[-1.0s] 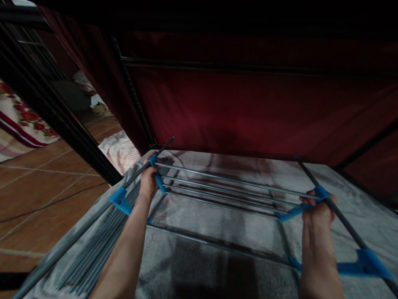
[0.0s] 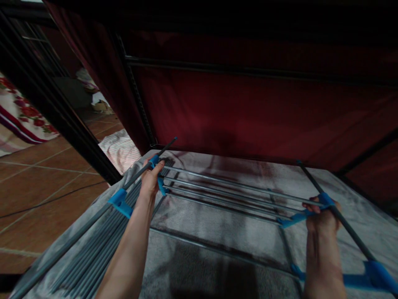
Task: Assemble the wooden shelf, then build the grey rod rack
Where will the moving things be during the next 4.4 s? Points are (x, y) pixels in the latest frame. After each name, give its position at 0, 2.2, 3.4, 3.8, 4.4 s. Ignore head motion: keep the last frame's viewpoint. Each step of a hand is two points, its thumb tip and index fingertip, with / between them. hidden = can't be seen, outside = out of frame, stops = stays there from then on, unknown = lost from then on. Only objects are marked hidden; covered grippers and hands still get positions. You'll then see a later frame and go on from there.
grey rod rack with blue connectors: (222, 226) (222, 228) (219, 223) (219, 221) (215, 231)
right hand: (322, 201)/(317, 204) (334, 201)/(322, 198) (316, 217)/(321, 202) (313, 217)/(324, 201) (287, 231)/(298, 215)

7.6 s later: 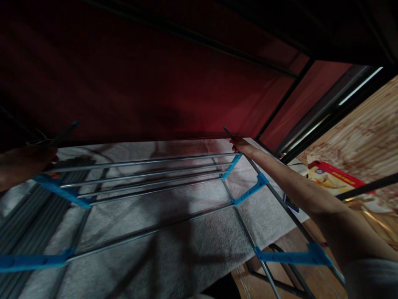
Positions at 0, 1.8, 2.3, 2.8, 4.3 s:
right hand: (231, 141)/(230, 143) (232, 138)/(230, 141) (230, 134)/(231, 131) (222, 180)/(220, 170) (225, 185)/(227, 174)

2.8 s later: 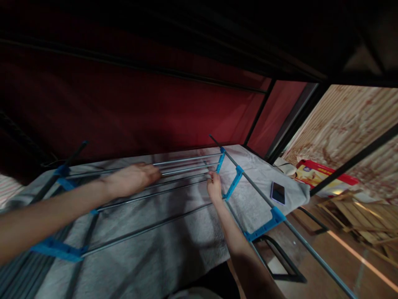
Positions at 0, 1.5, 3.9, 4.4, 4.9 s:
left hand: (150, 179)/(156, 180) (171, 193)/(173, 190) (175, 193)/(175, 192) stops
right hand: (211, 180)/(209, 172) (217, 187)/(218, 178) stops

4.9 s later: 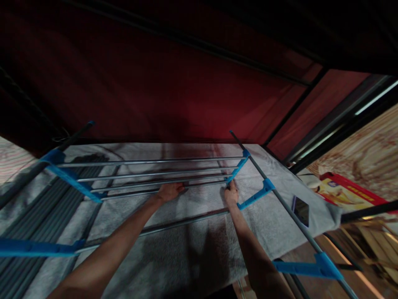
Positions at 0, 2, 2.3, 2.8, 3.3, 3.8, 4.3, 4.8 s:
left hand: (184, 187)/(183, 189) (166, 196)/(170, 192) (172, 191)/(173, 183) (172, 184)/(171, 182) (176, 189)/(181, 182) (177, 165)/(177, 156) (178, 164)/(173, 164) (179, 165)/(174, 165)
right hand: (226, 191)/(231, 181) (227, 188)/(232, 178) (231, 180)/(236, 170) (233, 177)/(232, 172) (235, 172)/(241, 163) (241, 166)/(245, 156) (242, 167)/(244, 157) (241, 169)/(242, 159)

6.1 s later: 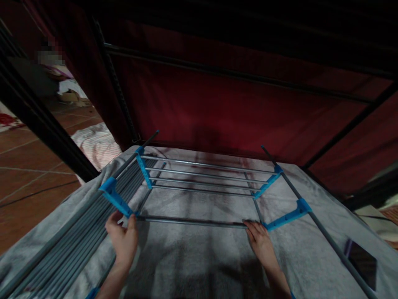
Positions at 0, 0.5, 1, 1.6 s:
left hand: (133, 216)/(121, 214) (139, 208)/(136, 207) unknown
right hand: (249, 232)/(243, 222) (251, 229)/(243, 221) (252, 222)/(244, 215) (249, 224)/(246, 212)

